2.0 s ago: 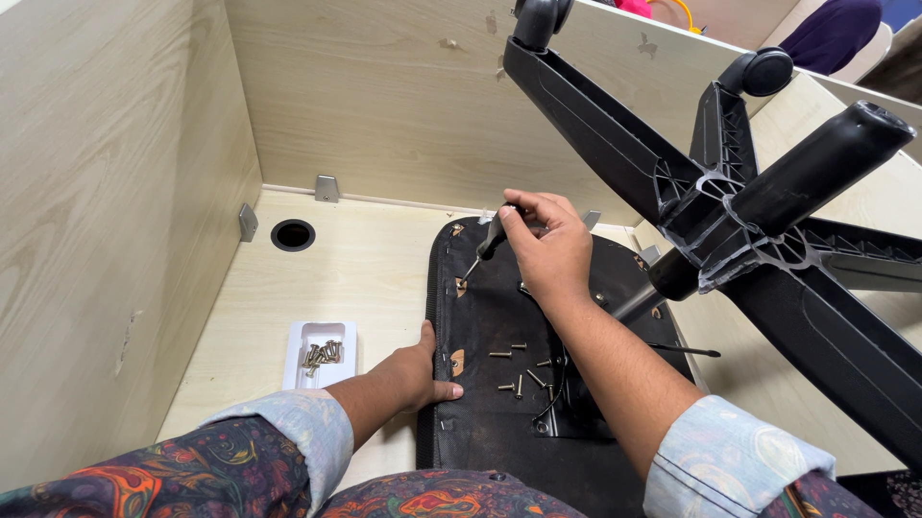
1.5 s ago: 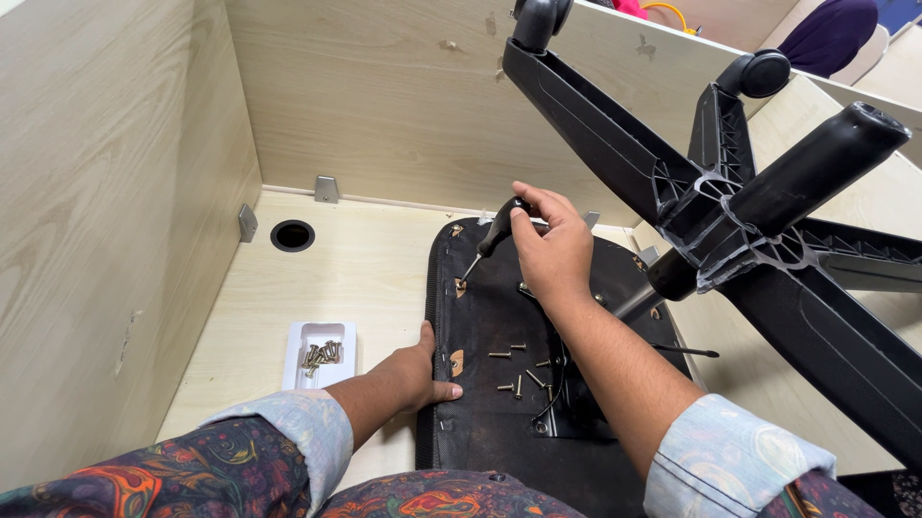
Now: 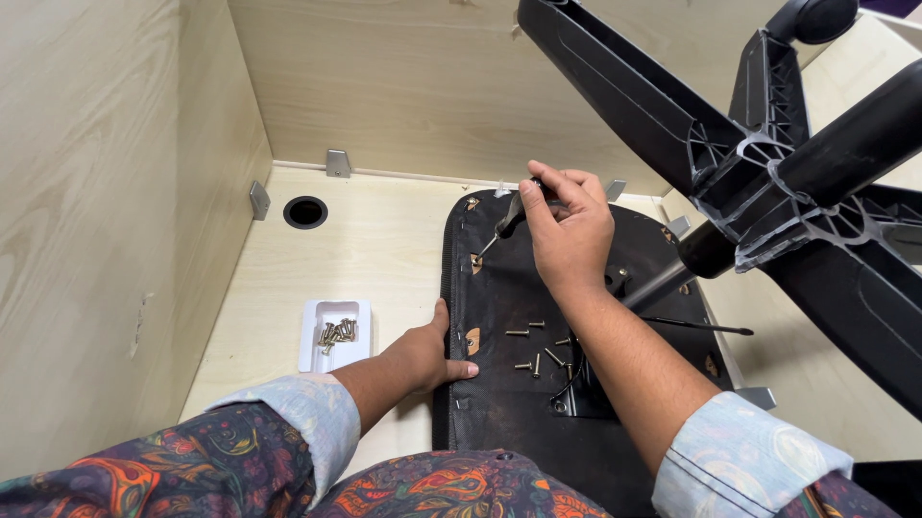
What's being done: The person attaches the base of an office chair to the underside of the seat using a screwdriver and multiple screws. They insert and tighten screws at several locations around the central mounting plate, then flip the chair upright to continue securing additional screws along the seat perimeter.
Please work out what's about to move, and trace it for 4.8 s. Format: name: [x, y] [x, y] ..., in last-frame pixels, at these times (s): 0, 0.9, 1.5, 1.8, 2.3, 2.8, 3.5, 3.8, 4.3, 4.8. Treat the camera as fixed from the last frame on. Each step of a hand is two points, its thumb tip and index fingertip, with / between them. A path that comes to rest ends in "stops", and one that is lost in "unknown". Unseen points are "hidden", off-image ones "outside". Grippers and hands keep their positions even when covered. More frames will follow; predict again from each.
black-handled screwdriver: [509, 219] [506, 214] [509, 213] [507, 213] [548, 219] [569, 329] [544, 387] [542, 386] stops
left hand: [476, 375]/[435, 297] [476, 373]/[436, 296] [476, 372]/[435, 296] [477, 371]/[436, 296] [472, 361]/[443, 306] [468, 264]/[486, 257] [485, 269]/[467, 257] [468, 267]/[483, 259] [475, 272]/[484, 249] [489, 265]/[474, 250]
right hand: [525, 185]/[531, 165] [519, 181]/[524, 160] [530, 178]/[528, 152] [522, 182]/[520, 157] [566, 206]/[579, 179] [603, 347]/[620, 343] [562, 433]/[576, 422] [555, 429]/[566, 406] [550, 422]/[565, 397] [547, 424]/[560, 396]

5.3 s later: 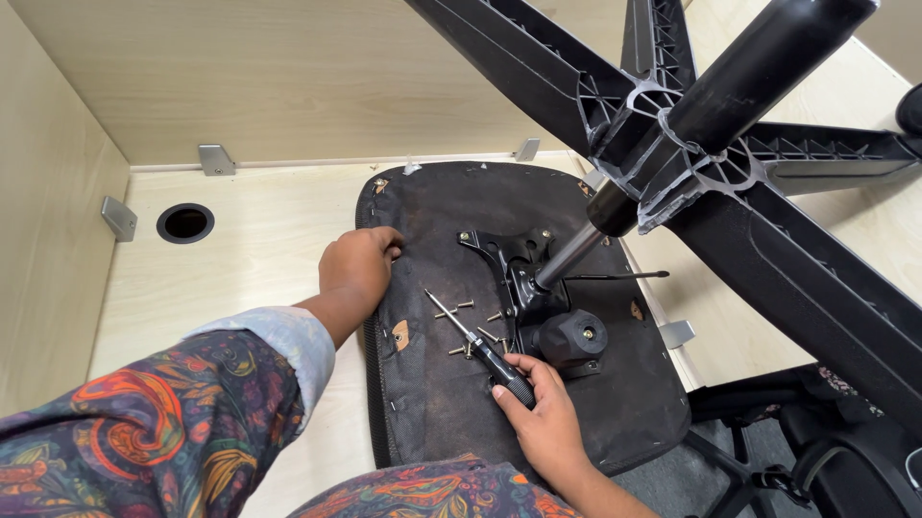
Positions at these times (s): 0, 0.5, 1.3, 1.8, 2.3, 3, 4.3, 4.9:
left hand: [393, 249]/[400, 244] [395, 253]/[406, 229] [401, 248]/[401, 234] [398, 252]/[408, 241] [408, 255]/[409, 233] [416, 255]/[389, 247] [398, 252]/[404, 236] [421, 251]/[403, 236]

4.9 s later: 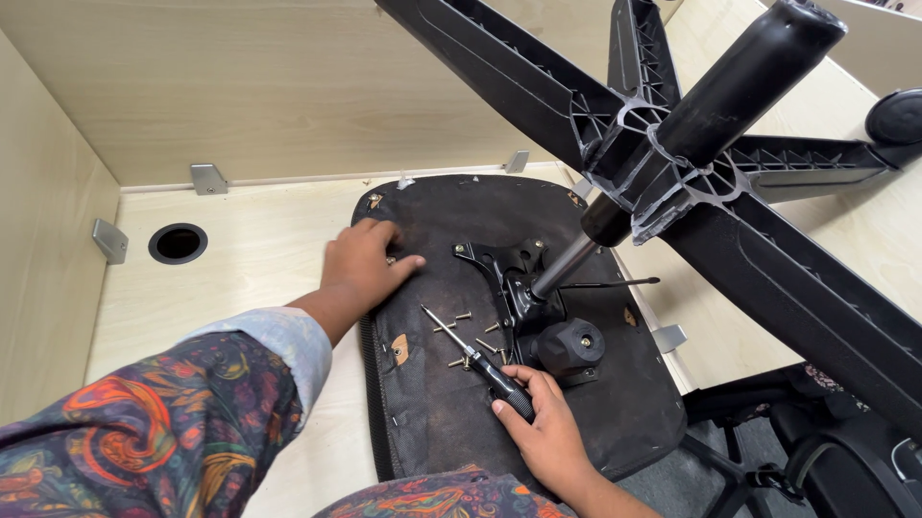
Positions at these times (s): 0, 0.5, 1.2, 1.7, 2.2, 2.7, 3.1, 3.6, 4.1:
left hand: [415, 264]/[397, 249] [405, 264]/[388, 254] [404, 266]/[389, 256] [396, 266]/[402, 257] [404, 272]/[406, 243] [412, 266]/[386, 256] [399, 267]/[399, 259] [413, 265]/[400, 247] [399, 266]/[391, 262]

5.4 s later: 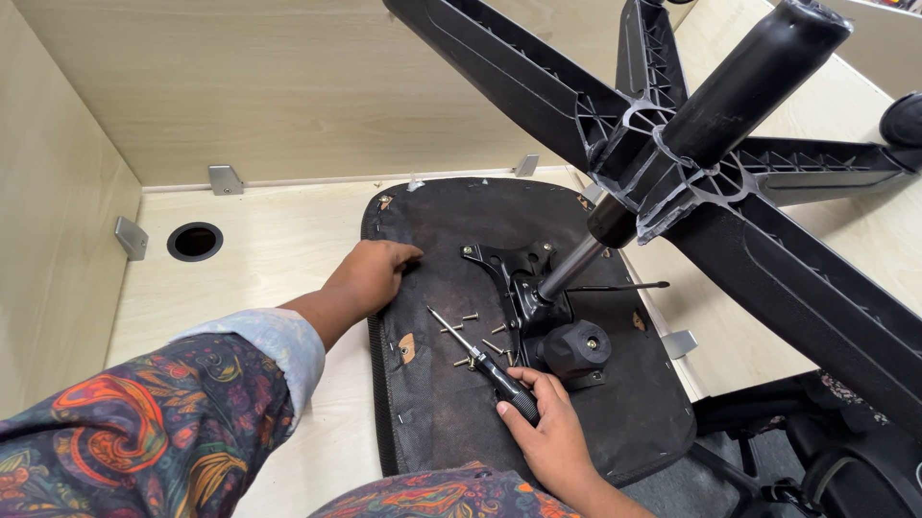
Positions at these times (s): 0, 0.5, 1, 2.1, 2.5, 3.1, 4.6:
black-handled screwdriver: [484, 364] [484, 364] [484, 364] [486, 366] [487, 367] [499, 365] [372, 141]
metal screw: hidden [404, 259] hidden [423, 256] [462, 305] stops
left hand: [400, 262]/[420, 251] [416, 267]/[407, 251] [416, 265]/[399, 263] [434, 265]/[424, 252] [461, 302]/[467, 296] [465, 339]/[475, 287] [374, 140]/[370, 95]
right hand: [502, 404]/[509, 375] [502, 405]/[510, 376] [502, 406]/[510, 377] [503, 408]/[511, 378] [502, 406]/[510, 377] [509, 389]/[513, 363] [498, 441]/[506, 404]

